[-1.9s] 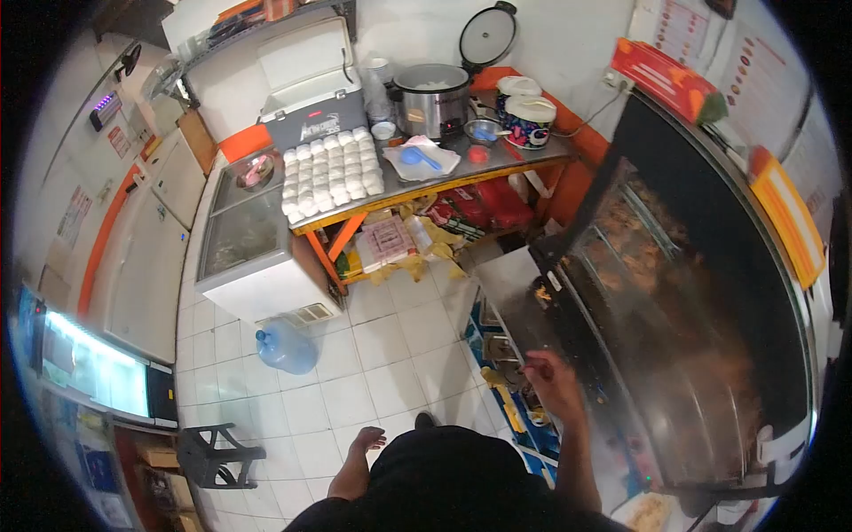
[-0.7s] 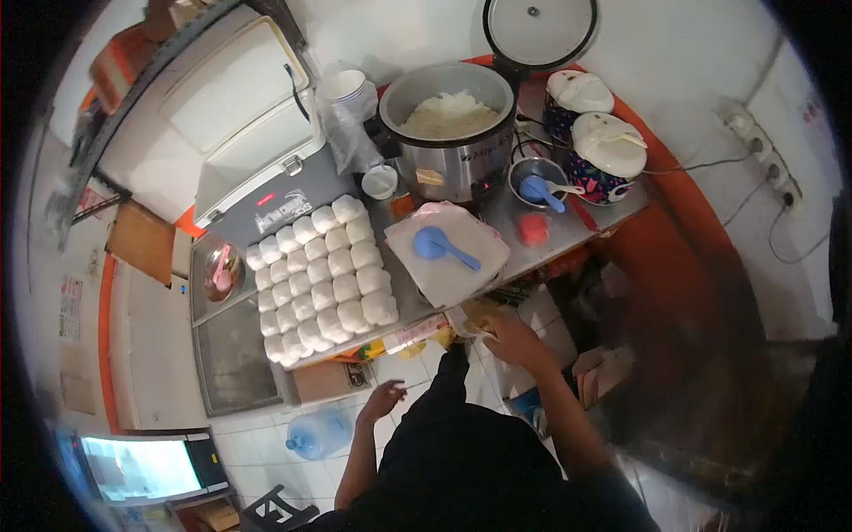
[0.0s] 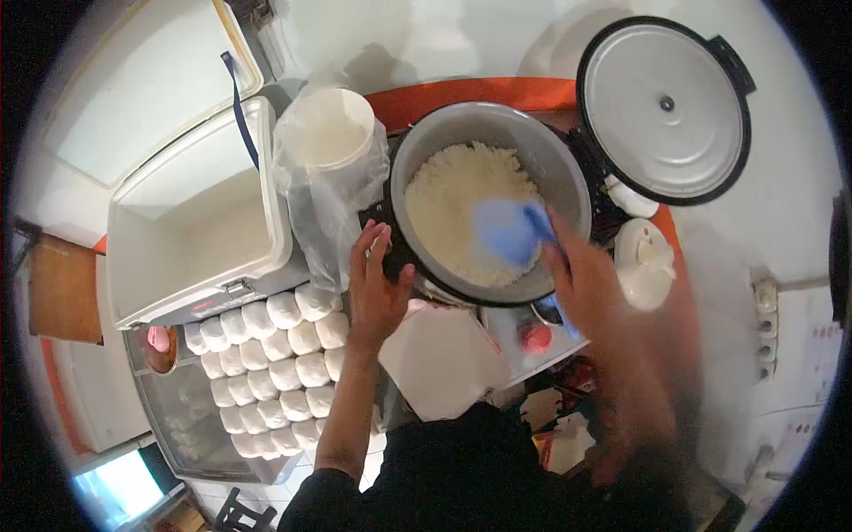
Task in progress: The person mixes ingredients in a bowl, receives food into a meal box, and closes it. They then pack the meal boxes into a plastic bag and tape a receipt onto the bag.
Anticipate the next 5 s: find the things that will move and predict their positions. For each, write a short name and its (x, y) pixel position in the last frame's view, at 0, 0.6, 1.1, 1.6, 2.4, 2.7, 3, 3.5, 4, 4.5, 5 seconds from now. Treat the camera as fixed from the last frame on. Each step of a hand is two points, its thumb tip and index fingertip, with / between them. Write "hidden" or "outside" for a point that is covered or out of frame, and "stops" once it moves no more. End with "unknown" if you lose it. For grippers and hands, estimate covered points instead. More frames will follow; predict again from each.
blue plastic rice scoop: (513, 229) (480, 207) (491, 265) (480, 222) (478, 229) (451, 259) (465, 266) (475, 244) (601, 301) (605, 288) (555, 221)
left hand: (407, 259)/(388, 225) (401, 247)/(392, 220) (401, 249)/(393, 221) (403, 249)/(399, 223) (404, 249)/(402, 229) (406, 247)/(402, 229) (404, 248)/(400, 231) (404, 248)/(401, 228) (418, 248)/(409, 226) (410, 248)/(405, 227) (430, 268)/(398, 231)
right hand: (551, 244)/(554, 210) (499, 194)/(501, 193) (510, 256)/(514, 258) (499, 211)/(499, 205) (498, 224)/(507, 238) (468, 249)/(483, 257) (487, 258)/(497, 262) (501, 231)/(506, 252) (616, 311)/(604, 311) (611, 302)/(611, 294) (587, 235)/(586, 220)

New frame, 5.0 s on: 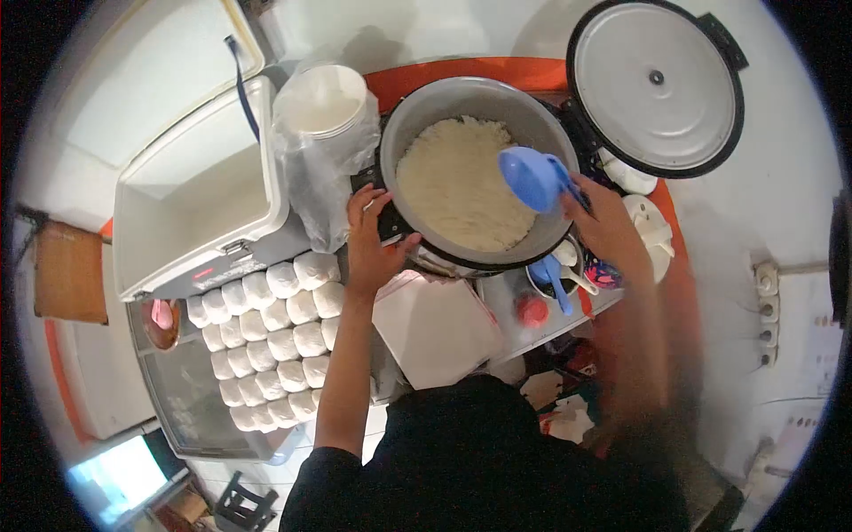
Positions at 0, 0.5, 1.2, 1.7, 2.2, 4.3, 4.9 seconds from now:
blue plastic rice scoop: (538, 180) (477, 168) (549, 237) (466, 325) (428, 327) stops
left hand: (418, 227)/(387, 191) (416, 241)/(380, 189) (361, 282)/(364, 266) (378, 310)/(380, 313) (405, 329)/(404, 319) (405, 349)/(401, 348) (497, 394)/(491, 389)
right hand: (569, 191)/(569, 180) (502, 181)/(501, 160) (566, 273)/(560, 261) (503, 340)/(498, 317) (514, 322)/(519, 305) (576, 305)/(575, 292) (496, 427)/(498, 422)

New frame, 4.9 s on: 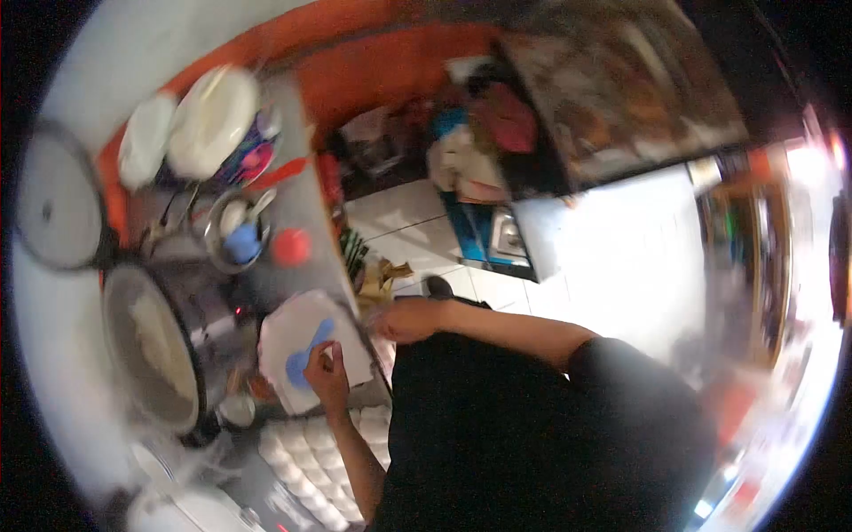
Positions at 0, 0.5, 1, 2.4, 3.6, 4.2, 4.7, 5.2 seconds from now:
small jar of green seasoning: hidden hidden (653, 232) (671, 292) (461, 420) (211, 246) (251, 170) (239, 176)
clear round jar lid: hidden hidden hidden (669, 295) (465, 412) (276, 169) hidden hidden
left hand: (337, 341)/(335, 343) (603, 357)/(597, 350) (648, 254)/(652, 244) (665, 302)/(677, 279) (473, 436)/(442, 392) (235, 224)/(192, 247) (220, 250)/(208, 257) (254, 271)/(241, 274)
right hand: (387, 335)/(386, 328) (630, 363)/(625, 359) (662, 369)/(659, 367) (676, 339)/(674, 335) (495, 432)/(429, 448) (283, 185)/(256, 173) (252, 156)/(254, 155) (237, 165)/(246, 154)

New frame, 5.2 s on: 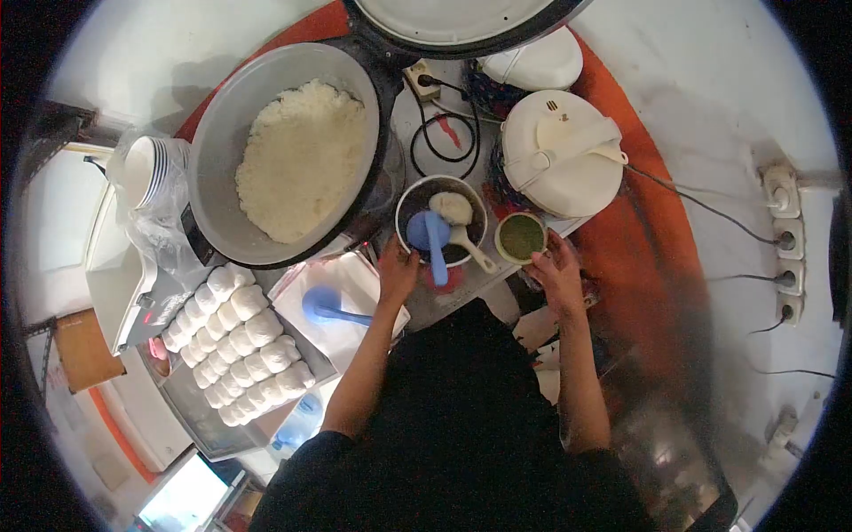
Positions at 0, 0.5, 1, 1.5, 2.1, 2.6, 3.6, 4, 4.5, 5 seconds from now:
small jar of green seasoning: (520, 237) (474, 218) (462, 213) (481, 220) (407, 289) (407, 330) (455, 529) (504, 528) hidden hidden
clear round jar lid: hidden hidden hidden hidden (503, 254) (503, 254) (450, 504) (498, 509) hidden hidden
left hand: (414, 250)/(405, 231) (409, 274)/(396, 254) (405, 274)/(393, 253) (407, 273)/(391, 251) (432, 312)/(403, 255) (427, 352)/(390, 299) (442, 529)/(472, 531) (453, 528)/(467, 517) (429, 505)/(425, 493) (441, 512)/(432, 504)
right hand: (537, 247)/(543, 230) (475, 239)/(500, 205) (464, 234)/(490, 198) (483, 237)/(507, 211) (475, 262)/(482, 238) (482, 306)/(502, 256) outside/(470, 529) (502, 528)/(507, 528) (551, 482)/(558, 481) (535, 489)/(540, 487)

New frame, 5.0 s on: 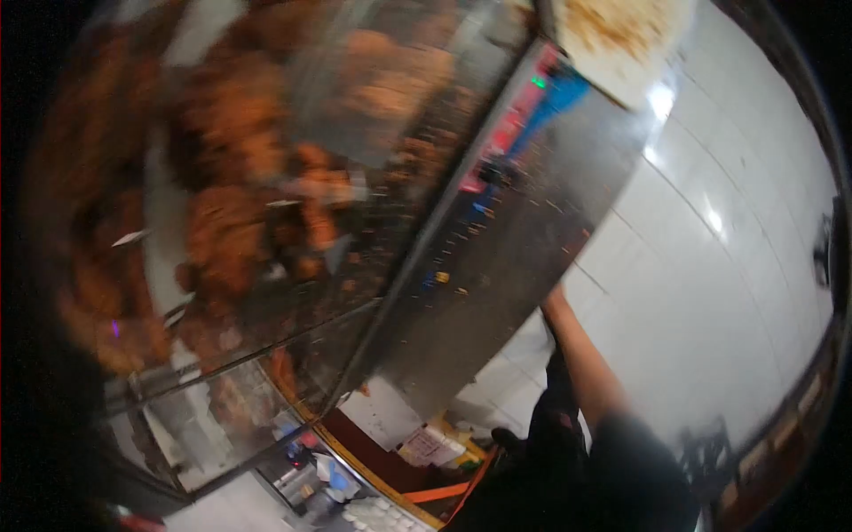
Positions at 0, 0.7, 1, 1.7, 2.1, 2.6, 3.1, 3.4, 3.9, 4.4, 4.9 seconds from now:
blue plastic rice scoop: (293, 441) (293, 441) (293, 441) (283, 452) (301, 460) (297, 451) (296, 449) stops
left hand: (430, 493)/(424, 493) (400, 491)/(405, 489) (323, 488)/(327, 486) (281, 463)/(281, 460) (293, 461)/(298, 463) (292, 453)/(295, 457) (290, 450)/(294, 454) stops
right hand: (527, 273)/(532, 253) (366, 505)/(368, 500) (313, 492)/(312, 484) (277, 438)/(275, 429) stops

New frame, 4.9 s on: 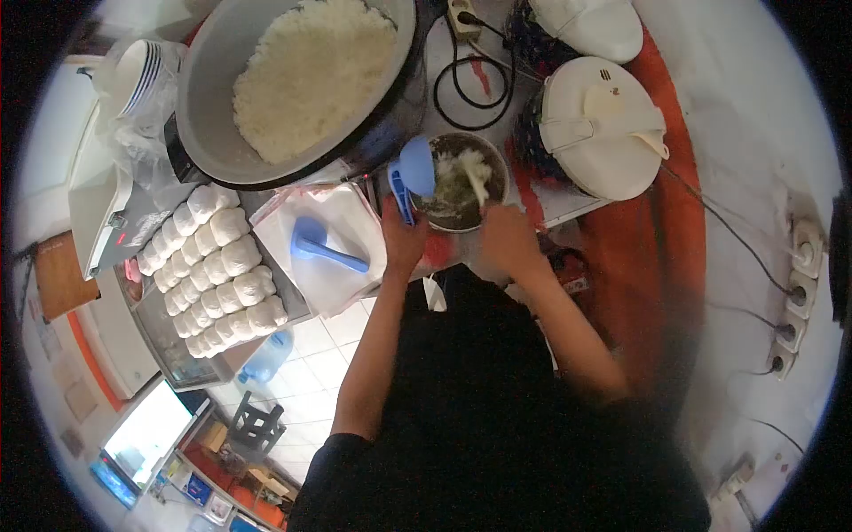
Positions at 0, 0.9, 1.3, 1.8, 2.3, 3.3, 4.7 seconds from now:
cream plastic rice paddle: (477, 181) (464, 207) (455, 169) (460, 203) (458, 199) (452, 174) (471, 198)
right hand: (481, 219)/(484, 217) (478, 223)/(478, 219) (483, 194)/(483, 195) (483, 224)/(485, 222) (477, 212)/(472, 205) (481, 189)/(483, 185) (496, 217)/(498, 214)

